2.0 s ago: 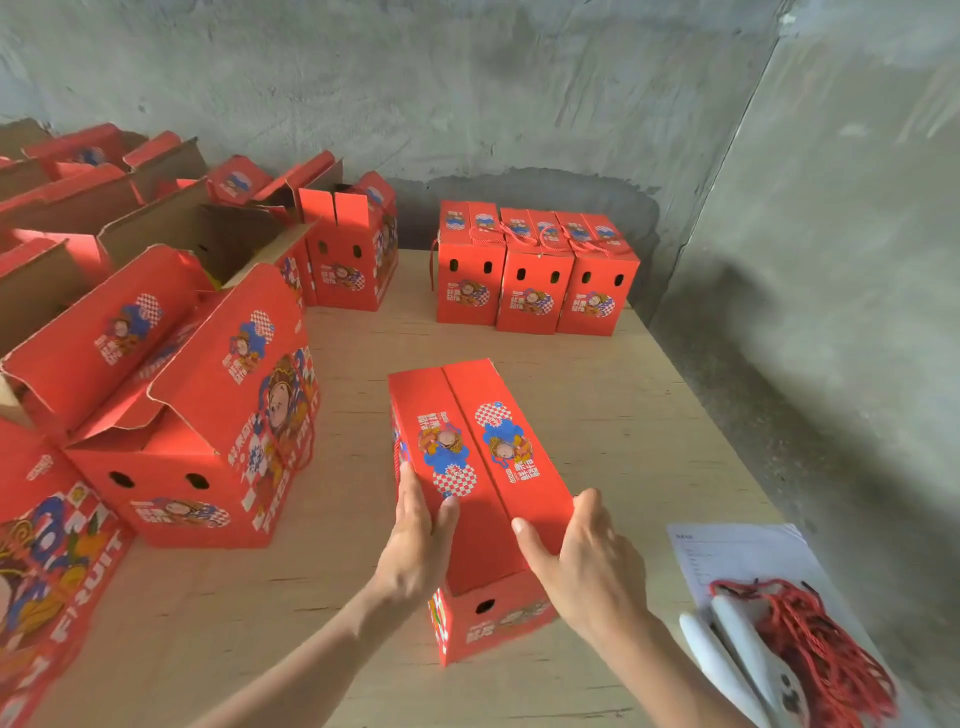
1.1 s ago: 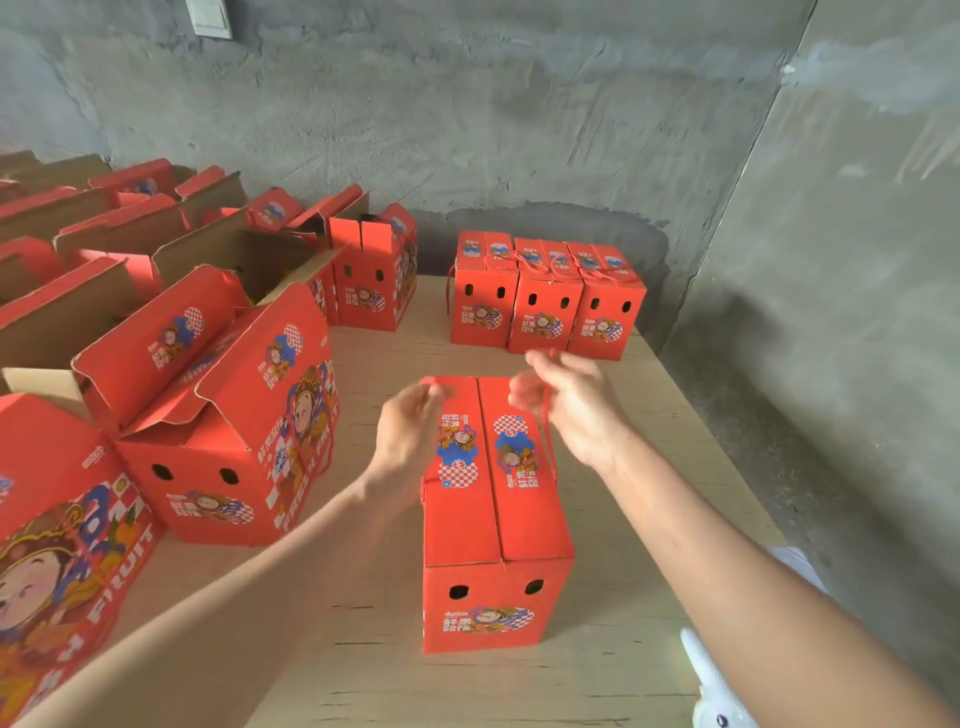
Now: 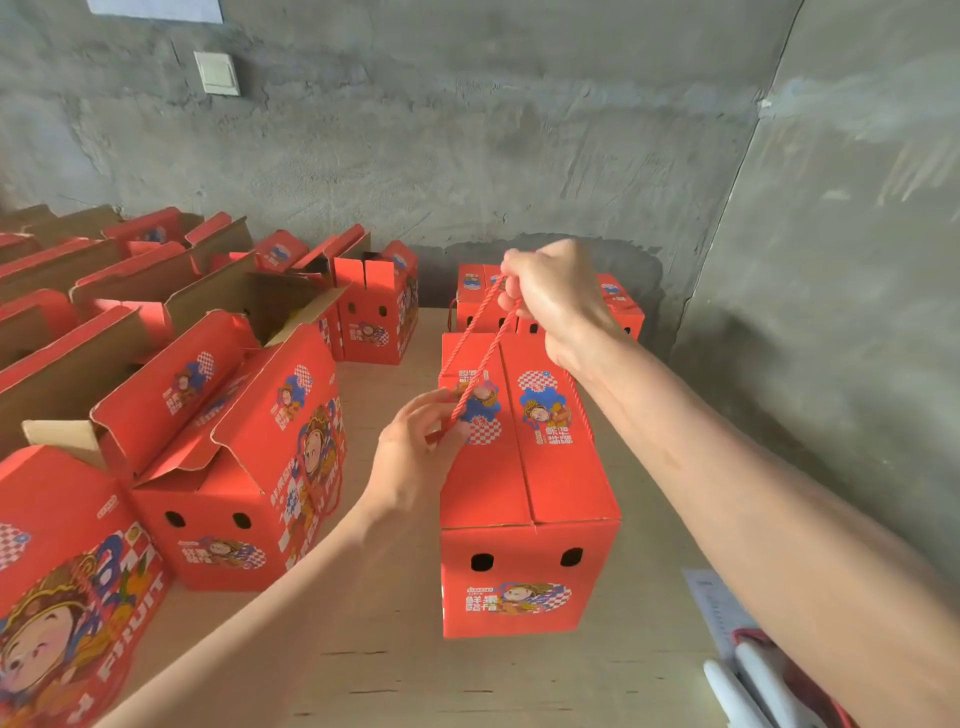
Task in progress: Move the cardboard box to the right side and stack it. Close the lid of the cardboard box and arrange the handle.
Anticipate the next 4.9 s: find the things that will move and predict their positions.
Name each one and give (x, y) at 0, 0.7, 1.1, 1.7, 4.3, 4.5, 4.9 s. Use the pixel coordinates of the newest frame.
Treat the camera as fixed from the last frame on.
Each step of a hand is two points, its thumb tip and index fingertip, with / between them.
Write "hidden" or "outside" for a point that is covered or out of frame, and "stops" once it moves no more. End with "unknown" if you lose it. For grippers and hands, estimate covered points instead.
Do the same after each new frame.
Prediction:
red cardboard fruit box: (522, 480) (580, 473) (580, 462) (631, 421) (641, 382) stops
red cardboard fruit box: (233, 458) (233, 458) (233, 458) (233, 458) hidden (499, 566) (485, 569)
left hand: (460, 422)/(467, 404) (551, 502)/(551, 457) (558, 490)/(557, 472) (599, 425)/(602, 413) unknown
right hand: (509, 271)/(510, 290) (601, 350)/(592, 357) (573, 531)/(553, 451) (596, 438)/(606, 397) unknown

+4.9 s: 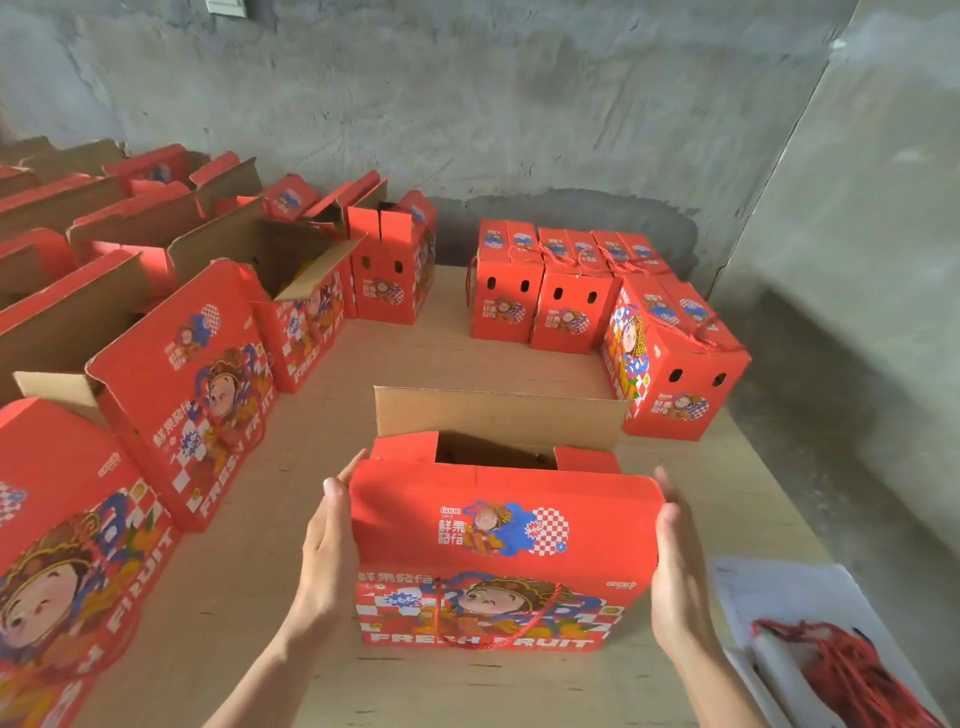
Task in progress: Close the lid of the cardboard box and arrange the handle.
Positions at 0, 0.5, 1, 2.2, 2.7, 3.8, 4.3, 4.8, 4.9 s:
red cardboard fruit box: (495, 537) (490, 536) (490, 538) (492, 539) (489, 536) (458, 517) (489, 510) (495, 513) (497, 513)
left hand: (338, 474)/(380, 452) (382, 480)/(391, 484) (381, 484)/(388, 478) (382, 478)/(394, 465) (506, 574)/(504, 541) (439, 529)/(409, 485) (411, 446)/(423, 427) (443, 457)/(431, 448) (444, 456)/(431, 448)
right hand: (665, 498)/(653, 465) (627, 504)/(610, 498) (629, 505)/(607, 499) (601, 485)/(614, 448) (590, 496)/(589, 460) (498, 420)/(524, 372) (569, 510)/(598, 464) (597, 470)/(597, 469) (604, 465)/(597, 470)

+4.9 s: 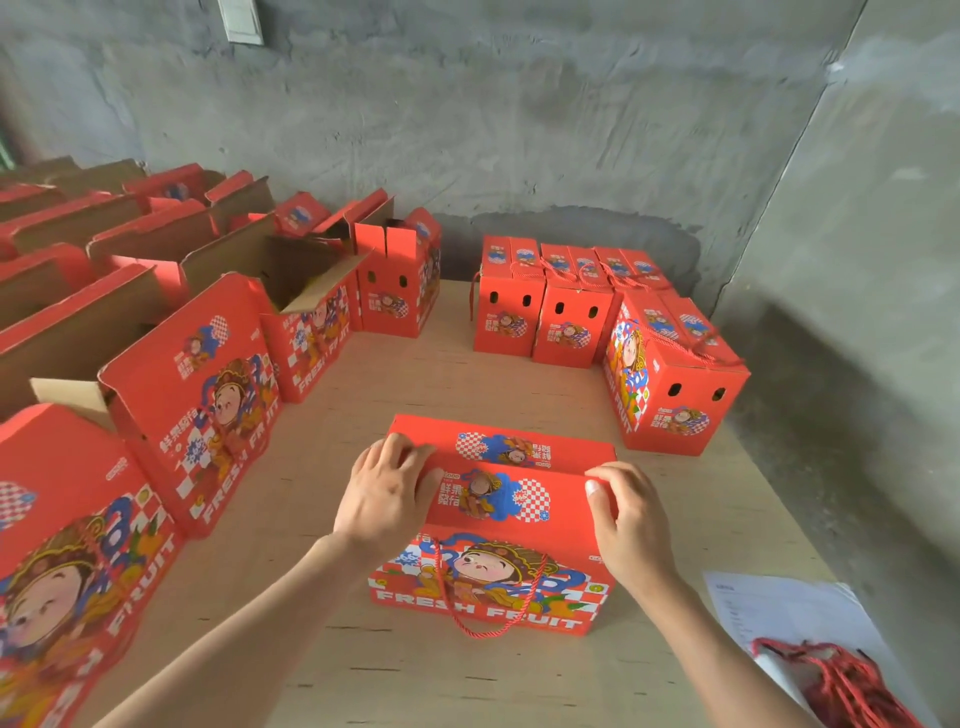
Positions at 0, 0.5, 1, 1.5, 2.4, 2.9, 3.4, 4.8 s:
left hand: (438, 465)/(427, 457) (438, 462)/(422, 464) (435, 459)/(423, 453) (424, 469)/(414, 469) (440, 454)/(444, 460) (462, 482)/(463, 477) (450, 484)/(462, 438) (474, 486)/(472, 463)
right hand: (596, 476)/(590, 482) (599, 478)/(592, 487) (596, 484)/(590, 483) (598, 469)/(587, 480) (590, 476)/(584, 483) (537, 479)/(539, 481) (536, 499)/(533, 455) (541, 471)/(541, 438)

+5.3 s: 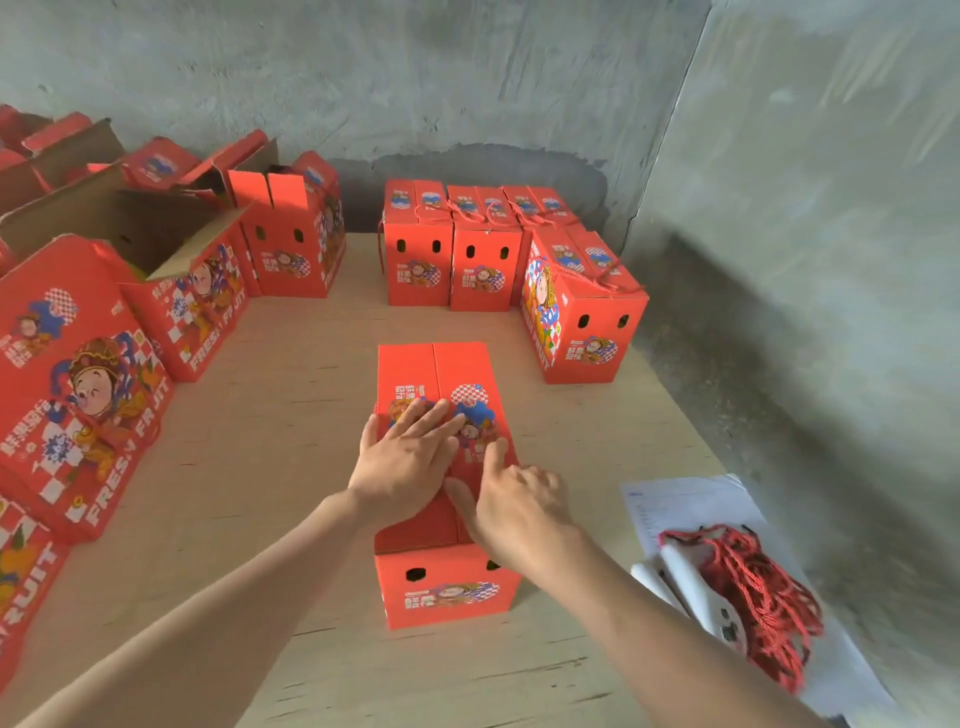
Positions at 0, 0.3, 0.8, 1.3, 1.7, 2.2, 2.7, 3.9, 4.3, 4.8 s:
red cardboard fruit box: (442, 483) (448, 480) (453, 475) (455, 489) (456, 454) (468, 383) (463, 415) (500, 346) (512, 321) (516, 317)
left hand: (451, 435)/(463, 406) (395, 436)/(378, 417) (378, 423)/(382, 432) (407, 332)/(408, 366) (404, 436)/(388, 389) (398, 361)/(371, 317) (417, 454)/(410, 422) (473, 358)/(476, 320) (432, 356)/(440, 355) (236, 477)/(252, 474)
right hand: (451, 467)/(497, 423) (512, 461)/(527, 463) (499, 389)/(494, 390) (424, 367)/(411, 371) (410, 265)/(410, 276) (385, 114)/(392, 123) (448, 266)/(440, 282) (475, 375)/(475, 324) (504, 350)/(496, 295) (305, 370)/(307, 369)

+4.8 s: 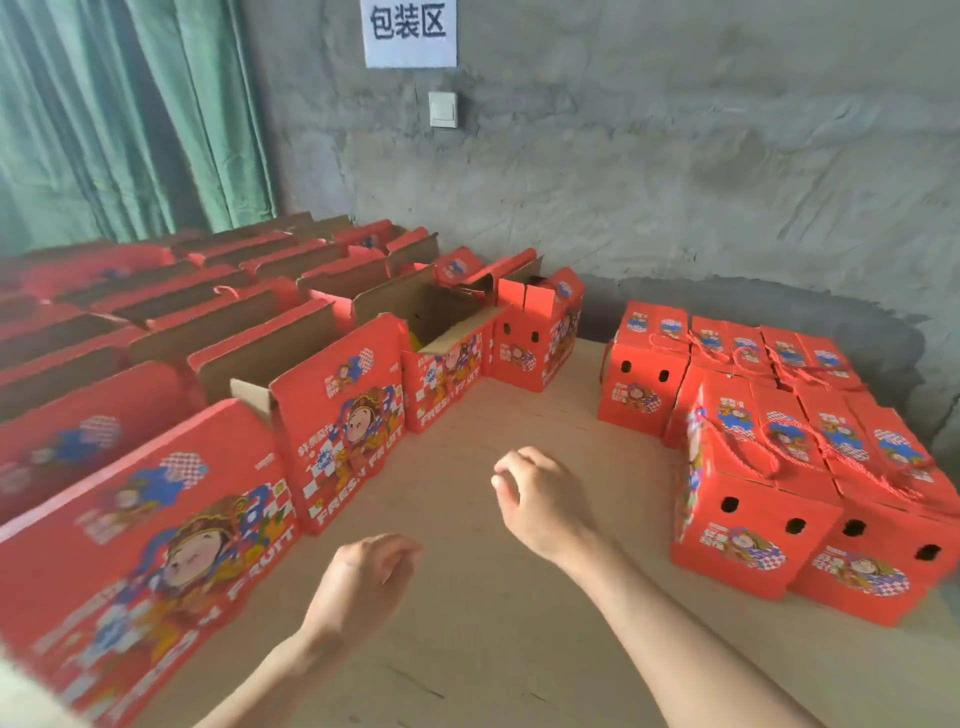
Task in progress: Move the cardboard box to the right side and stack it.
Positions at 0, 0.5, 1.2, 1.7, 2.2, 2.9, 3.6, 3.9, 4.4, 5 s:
red cardboard fruit box: (142, 563) (33, 585) (43, 575) (71, 569) (264, 622) (534, 651) (545, 655) stops
left hand: (409, 552)/(422, 554) (28, 485)/(43, 456) (59, 485)/(60, 488) (92, 480)/(75, 484) (199, 456)/(186, 493) (422, 509)/(448, 508) (435, 526)/(462, 514) (433, 527)/(447, 492) (435, 534)/(456, 516) (440, 548)/(459, 549)
right hand: (495, 474)/(497, 473) (104, 511)/(101, 455) (45, 504)/(104, 458) (199, 517)/(215, 489) (379, 469)/(354, 471) (720, 567)/(727, 548) (715, 667)/(723, 616) (752, 625)/(725, 594) (704, 638)/(681, 639) (697, 648)/(695, 631)

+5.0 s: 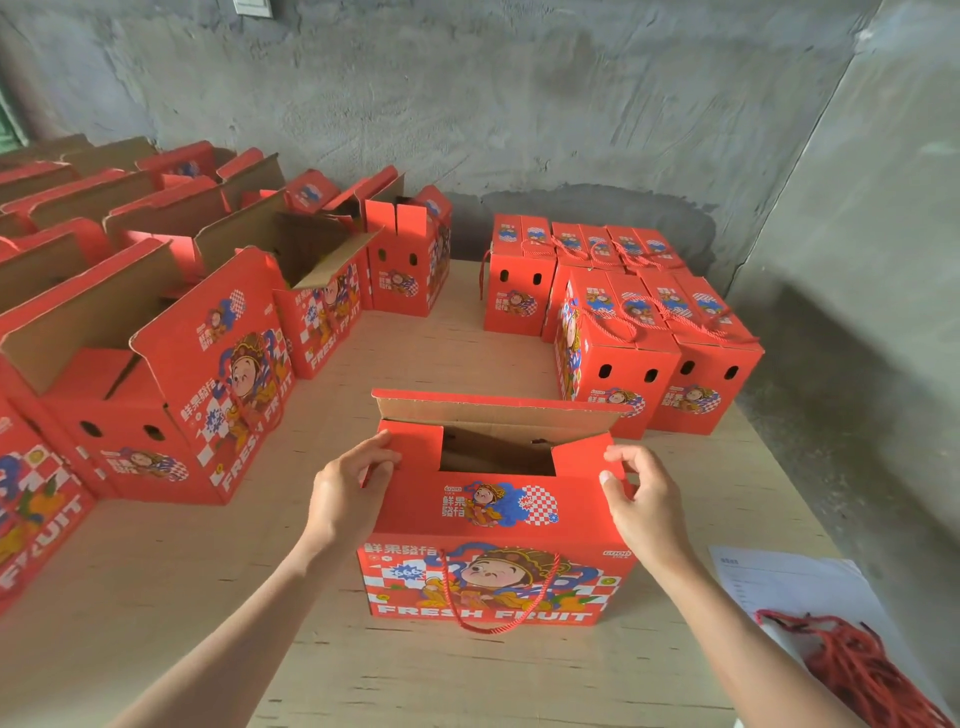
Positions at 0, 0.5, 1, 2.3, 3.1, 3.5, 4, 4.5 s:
red cardboard fruit box: (497, 518) (495, 516) (496, 524) (498, 520) (499, 516) (501, 507) (476, 492) (485, 503)
left hand: (383, 461)/(402, 457) (384, 459)/(380, 372) (455, 463)/(409, 453) (501, 468)/(446, 427) (453, 465)/(460, 418) (464, 481)/(459, 420) (444, 410)/(447, 370) (517, 523)/(514, 465)
right hand: (609, 475)/(606, 463) (618, 475)/(636, 414) (623, 490)/(594, 446) (585, 467)/(562, 430) (557, 479)/(534, 445) (557, 469)/(531, 442) (515, 471)/(522, 432) (522, 481)/(530, 445)

